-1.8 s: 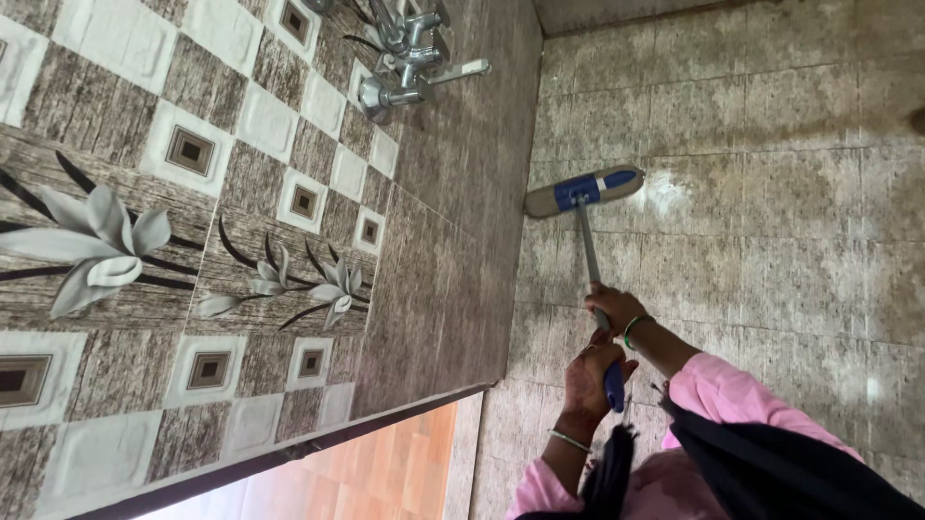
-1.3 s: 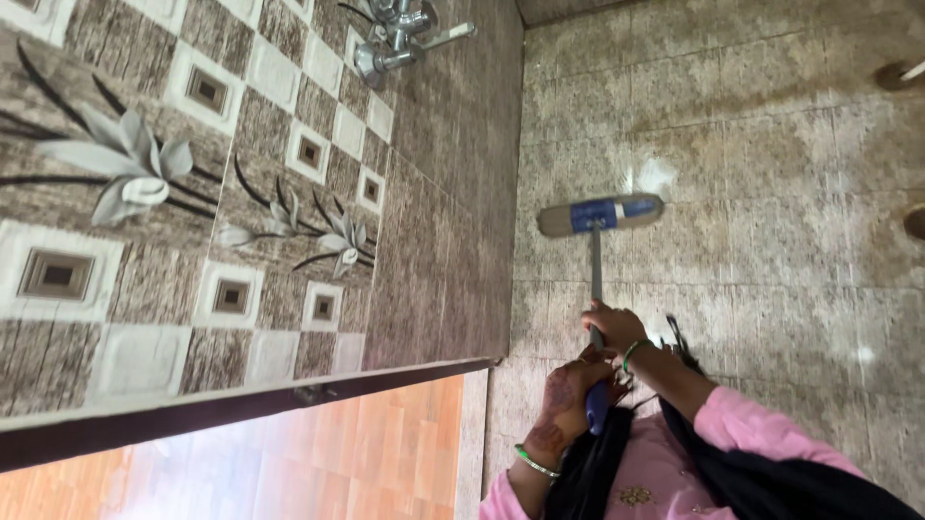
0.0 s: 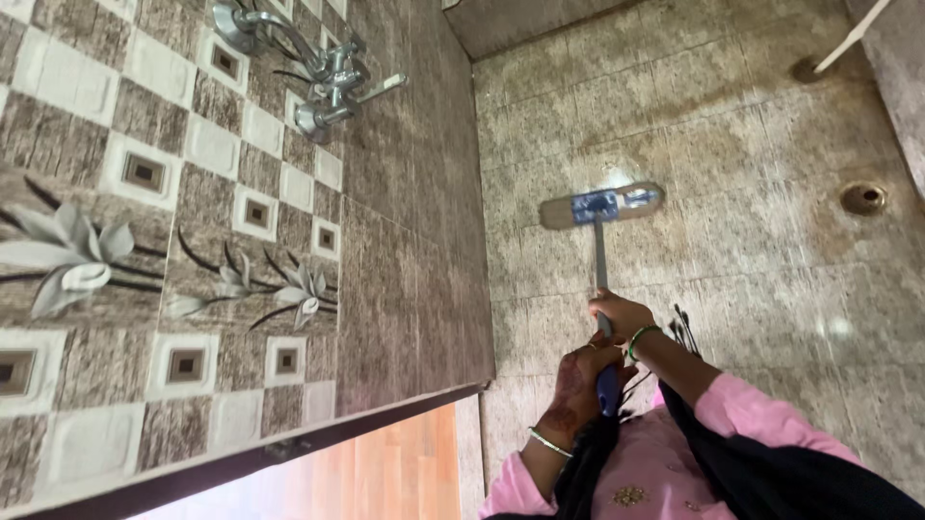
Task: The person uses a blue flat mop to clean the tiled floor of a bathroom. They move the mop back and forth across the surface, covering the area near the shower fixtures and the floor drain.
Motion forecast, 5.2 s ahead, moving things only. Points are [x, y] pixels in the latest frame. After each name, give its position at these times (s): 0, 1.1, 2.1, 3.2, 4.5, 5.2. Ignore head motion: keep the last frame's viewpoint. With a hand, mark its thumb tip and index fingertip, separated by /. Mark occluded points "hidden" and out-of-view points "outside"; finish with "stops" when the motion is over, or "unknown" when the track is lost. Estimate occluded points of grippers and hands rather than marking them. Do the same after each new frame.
blue flat mop with grey handle: [597, 217] [629, 160] [681, 193] [698, 268] [730, 276] [784, 162]
left hand: [635, 370]/[620, 367] [661, 311]/[653, 311] [676, 344]/[662, 337] [687, 426]/[670, 415] [696, 429]/[678, 415] [718, 326]/[736, 320]
right hand: [603, 322]/[605, 319] [627, 273]/[624, 263] [645, 302]/[647, 298] [650, 359]/[651, 356] [661, 358]/[666, 354] [711, 310]/[711, 286]

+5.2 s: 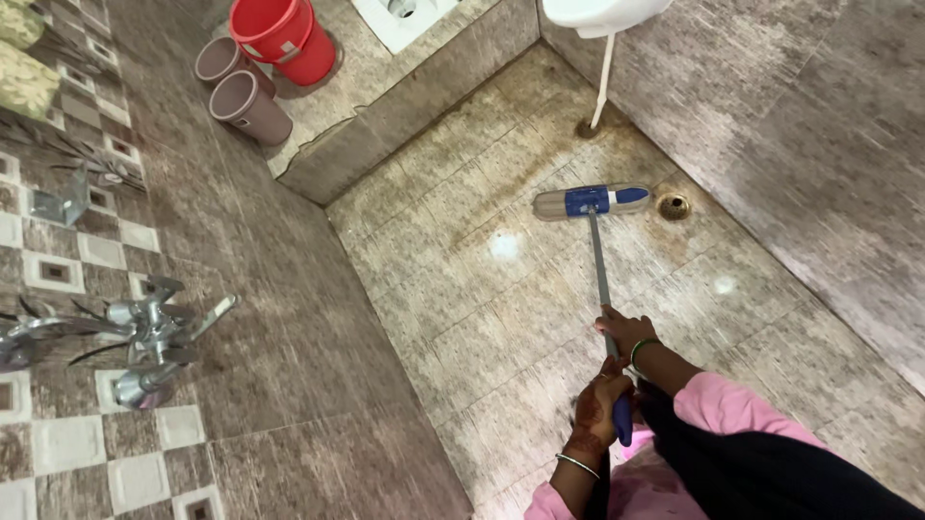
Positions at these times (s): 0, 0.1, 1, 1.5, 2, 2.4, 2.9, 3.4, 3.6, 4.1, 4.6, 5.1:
blue flat mop with grey handle: [591, 211] [596, 217] [611, 269] [611, 219] [568, 361] [533, 302] [515, 251] [499, 402] [477, 391] [423, 295] [446, 394] [415, 408]
left hand: [620, 380]/[631, 364] [619, 385]/[631, 379] [635, 438]/[635, 429] [630, 403]/[620, 395] outside [588, 464]/[573, 463] [562, 424]/[553, 420] outside outside [495, 410]/[485, 413] outside outside
right hand: [614, 353]/[603, 333] [614, 358]/[602, 336] [603, 383]/[604, 371] [609, 354]/[601, 336] [586, 478]/[587, 463] [559, 406]/[560, 397] [543, 365]/[542, 361] [531, 508]/[534, 504] [511, 492]/[515, 490] [471, 385]/[469, 368] [514, 493]/[512, 484] [492, 478]/[477, 472]

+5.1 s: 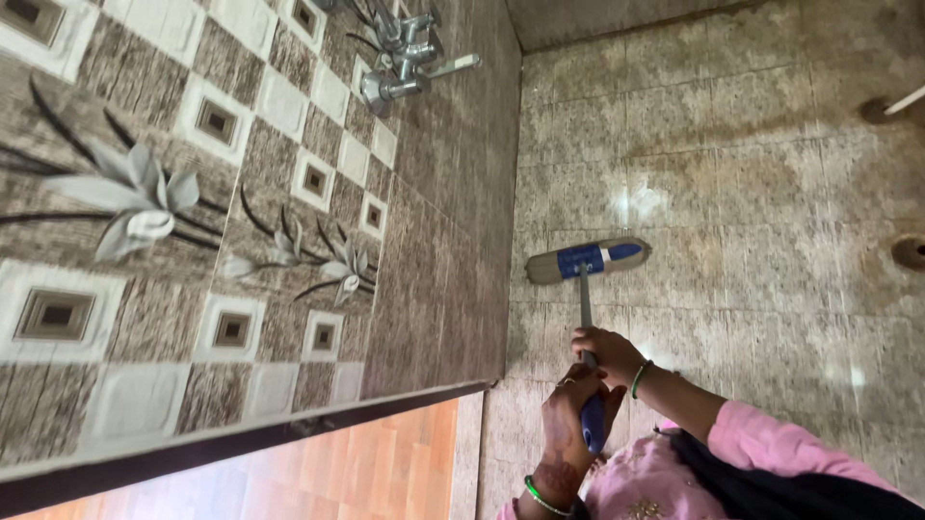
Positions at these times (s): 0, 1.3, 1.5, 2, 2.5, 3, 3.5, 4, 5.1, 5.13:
blue flat mop with grey handle: [582, 269] [622, 280] [623, 211] [637, 199] [674, 309] [703, 182] [709, 245] [726, 291] [755, 308] [755, 311]
left hand: [618, 393]/[605, 396] [639, 438]/[620, 429] [651, 370]/[634, 369] [674, 379]/[662, 376] [671, 477]/[654, 467] [700, 342]/[691, 335] [696, 423]/[683, 410] [705, 439]/[684, 427] [693, 472]/[685, 446] [700, 476]/[690, 449]
right hand: [588, 367]/[581, 354] [604, 378]/[609, 374] [613, 332]/[618, 321] [630, 337]/[631, 315] [634, 405]/[637, 401] [667, 307]/[662, 291] [669, 360]/[662, 347] [666, 369]/[665, 374] [663, 391]/[667, 383] [665, 393]/[667, 384]

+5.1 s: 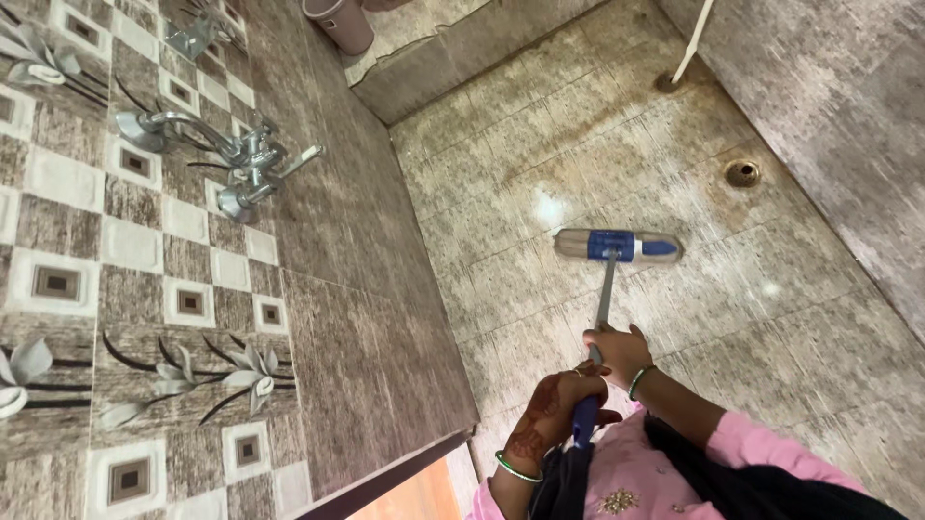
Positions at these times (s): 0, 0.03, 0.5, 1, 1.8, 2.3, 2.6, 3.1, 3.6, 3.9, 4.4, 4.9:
blue flat mop with grey handle: [611, 256] [612, 258] [612, 190] [622, 161] [666, 202] [676, 147] [673, 198] [654, 265] [669, 179] [662, 195] [594, 300] [571, 214]
left hand: [615, 418]/[598, 398] [619, 418]/[602, 399] [628, 350]/[615, 344] [634, 324]/[637, 324] [671, 366]/[654, 357] [662, 326]/[671, 315] [659, 373]/[668, 353] [664, 430]/[639, 422] [641, 304]/[644, 315] [649, 358]/[638, 355] [619, 492]/[601, 479] [604, 353]/[592, 346]
right hand: [591, 359]/[591, 350] [593, 360]/[592, 351] [606, 312]/[604, 304] [624, 299]/[617, 282] [634, 323]/[632, 319] [650, 297]/[644, 274] [635, 327]/[638, 314] [624, 375]/[625, 367] [639, 299]/[636, 274] [633, 321]/[624, 311] [590, 425]/[585, 418] [582, 319]/[576, 319]

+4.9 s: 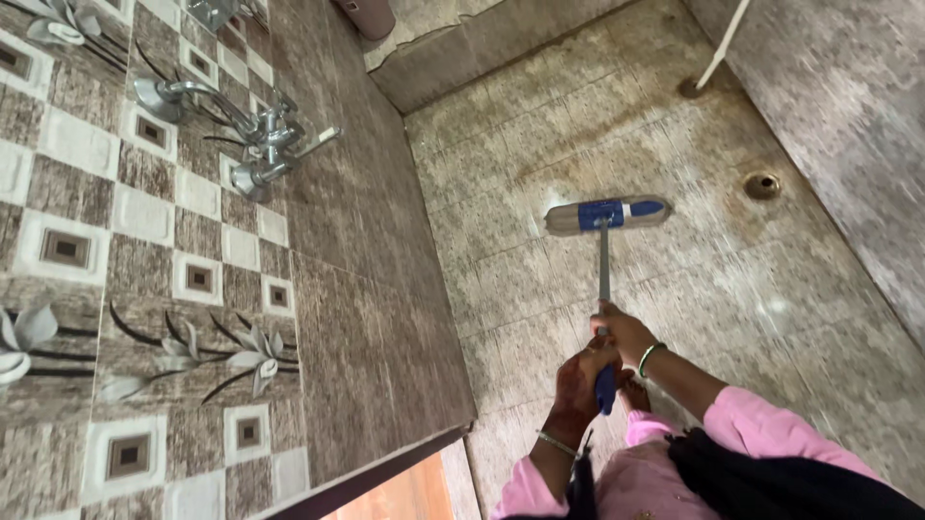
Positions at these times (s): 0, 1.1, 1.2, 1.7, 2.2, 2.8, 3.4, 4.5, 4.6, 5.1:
blue flat mop with grey handle: [603, 224] [542, 304] [536, 276] [512, 221] [507, 357] [458, 266] [474, 312] [471, 240] [477, 250] [510, 360]
left hand: [628, 375]/[616, 366] [597, 486]/[580, 480] [593, 445]/[578, 440] [581, 378]/[574, 374] outside [543, 383]/[530, 384] [572, 487]/[553, 472] [569, 374]/[566, 368] [574, 398]/[569, 390] outside
right hand: [602, 334]/[596, 334] [571, 430]/[567, 421] [570, 401]/[568, 393] [570, 340]/[562, 338] [547, 473]/[547, 460] [525, 354]/[522, 352] [543, 423]/[539, 414] [542, 351]/[540, 342] [551, 366]/[550, 357] [530, 468]/[537, 455]

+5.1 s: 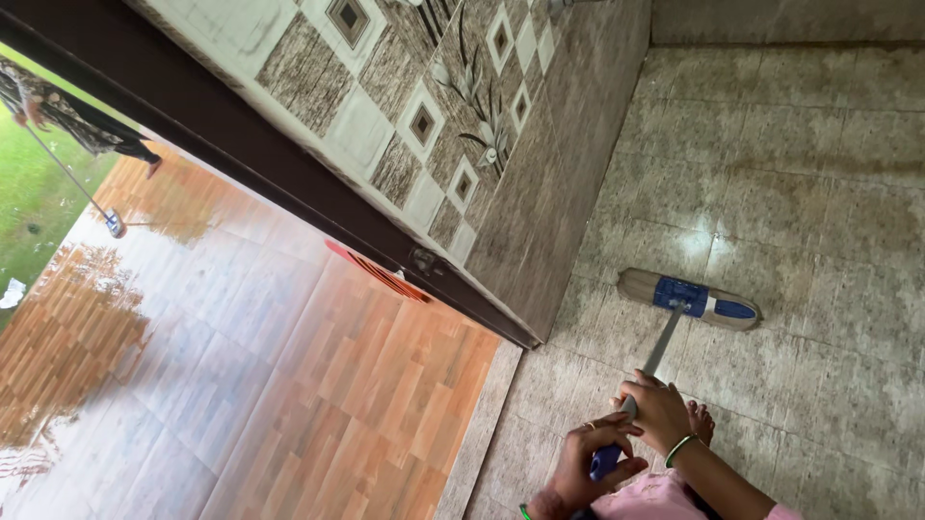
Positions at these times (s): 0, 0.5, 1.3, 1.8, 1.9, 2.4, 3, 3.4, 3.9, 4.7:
blue flat mop with grey handle: [678, 306] [715, 222] [706, 311] [727, 256] [738, 230] [750, 237] [732, 307] [778, 218] [764, 267] [796, 224]
left hand: [643, 468]/[629, 456] [677, 343]/[667, 342] [675, 472]/[653, 461] [699, 408]/[690, 407] [715, 382]/[706, 375] [731, 408]/[720, 402] [691, 462]/[688, 462] [748, 364]/[727, 364] [738, 430]/[727, 418] [763, 364]/[752, 364]
right hand: [614, 403]/[625, 399] [655, 328]/[655, 316] [637, 400]/[647, 400] [667, 376]/[663, 363] [679, 351]/[683, 343] [694, 357]/[694, 355] [654, 402]/[657, 403] [701, 338]/[708, 327] [685, 370]/[691, 366] [712, 338]/[715, 317]

